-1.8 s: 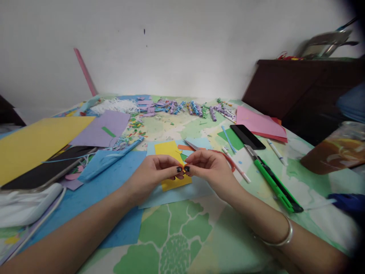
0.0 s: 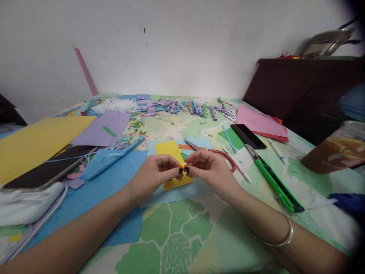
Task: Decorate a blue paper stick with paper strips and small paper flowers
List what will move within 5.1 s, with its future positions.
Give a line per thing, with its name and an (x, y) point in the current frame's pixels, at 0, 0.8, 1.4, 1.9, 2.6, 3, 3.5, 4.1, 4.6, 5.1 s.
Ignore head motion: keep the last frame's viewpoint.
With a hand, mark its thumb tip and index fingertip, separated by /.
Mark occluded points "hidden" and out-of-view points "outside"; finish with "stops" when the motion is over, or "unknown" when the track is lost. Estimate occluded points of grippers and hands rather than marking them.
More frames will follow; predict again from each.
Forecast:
small orange and yellow paper flower: (184, 170) (143, 167) (192, 221) (200, 230) (196, 225) (198, 225) (198, 223) stops
blue hot glue gun: (350, 204) (350, 204) (350, 204) outside outside outside (276, 258) (248, 259) (245, 259) (244, 256)
left hand: (184, 172)/(182, 171) (141, 169)/(140, 171) (184, 215)/(189, 221) (192, 224)/(193, 231) (187, 216)/(192, 221) (195, 233)/(200, 228) (193, 223)/(199, 227) (191, 218)/(194, 221) (189, 216)/(195, 219) (189, 216)/(195, 218)
right hand: (184, 170)/(186, 163) (204, 149)/(203, 145) (235, 158)/(231, 154) (348, 215)/outside outside outside/(337, 269) outside outside outside outside

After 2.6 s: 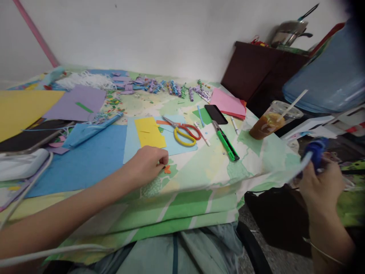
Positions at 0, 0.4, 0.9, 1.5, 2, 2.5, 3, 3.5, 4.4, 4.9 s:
blue hot glue gun: (315, 152) (250, 166) (208, 175) (195, 180) (194, 181) (194, 181) (194, 181) (194, 182) (191, 180) hidden
left hand: (160, 165)/(164, 168) (165, 173)/(170, 173) (164, 168)/(169, 172) (163, 167)/(167, 170) stops
right hand: (301, 161)/(305, 160) (259, 173)/(237, 176) (212, 185)/(201, 191) (193, 190)/(193, 200) (191, 191)/(192, 202) (191, 191)/(194, 202) (191, 193)/(192, 203) (191, 194)/(190, 200) (190, 192)/(188, 197) unknown

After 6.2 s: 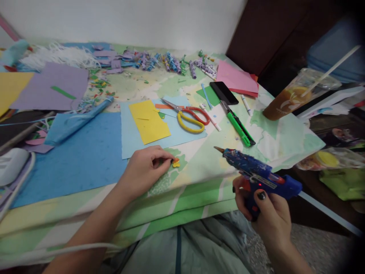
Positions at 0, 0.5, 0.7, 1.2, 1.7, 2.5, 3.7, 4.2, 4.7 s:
small orange and yellow paper flower: (176, 162) (174, 156) (171, 151) (170, 146) (172, 147) (174, 150) (173, 156) stops
blue hot glue gun: (259, 174) (283, 140) (276, 139) (286, 141) stops
left hand: (169, 160)/(176, 162) (168, 155)/(172, 155) (166, 151)/(168, 149) (161, 151)/(167, 147) (163, 152)/(169, 149) (159, 150)/(161, 143) (163, 154)/(169, 157) (167, 156)/(170, 157) (168, 155)/(170, 156)
right hand: (253, 189)/(240, 184) (275, 149)/(286, 144) (273, 149)/(286, 142) (216, 161)/(214, 156) (175, 155)/(174, 155) (178, 155)/(180, 160) (179, 162)/(179, 166) stops

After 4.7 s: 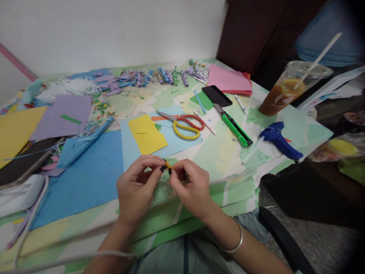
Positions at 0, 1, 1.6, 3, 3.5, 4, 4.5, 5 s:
right hand: (174, 172)/(173, 177) (176, 172)/(177, 174) (172, 165)/(169, 167) (184, 163)/(179, 164) (175, 172)/(172, 170) (170, 172)/(173, 171) (173, 169)/(175, 167) (173, 169)/(179, 168)

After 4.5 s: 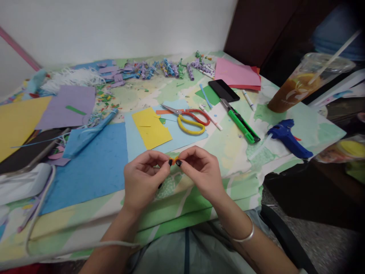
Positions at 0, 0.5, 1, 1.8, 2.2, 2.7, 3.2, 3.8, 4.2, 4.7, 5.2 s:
small orange and yellow paper flower: (175, 161) (175, 160) (175, 161) (175, 161) (176, 160) (176, 160) (174, 160) (165, 144) (144, 113) (147, 119) (148, 120)
left hand: (169, 163)/(168, 161) (170, 163)/(169, 162) (170, 163)/(168, 163) (170, 165)/(174, 160) (174, 164)/(175, 159) (175, 164)/(174, 160) (171, 159)/(170, 155) (167, 146)/(163, 140) (146, 112)/(142, 109) (148, 119)/(147, 116) (148, 121)/(146, 115)
right hand: (178, 163)/(181, 161) (179, 162)/(185, 162) (179, 164)/(184, 162) (179, 164)/(186, 162) (179, 163)/(189, 158) (179, 163)/(191, 159) (179, 159)/(180, 157) (169, 142)/(169, 143) (149, 114)/(149, 114) (148, 118)/(151, 118) (150, 120)/(152, 120)

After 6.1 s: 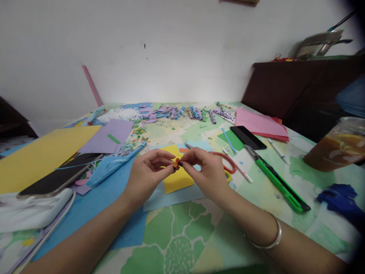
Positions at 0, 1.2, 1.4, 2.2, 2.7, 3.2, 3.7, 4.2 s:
left hand: (179, 166)/(175, 159) (178, 167)/(179, 160) (178, 167)/(181, 159) (179, 168)/(180, 167) (178, 167)/(178, 166) (179, 166)/(180, 164) (181, 169)/(180, 169) (181, 166)/(180, 169)

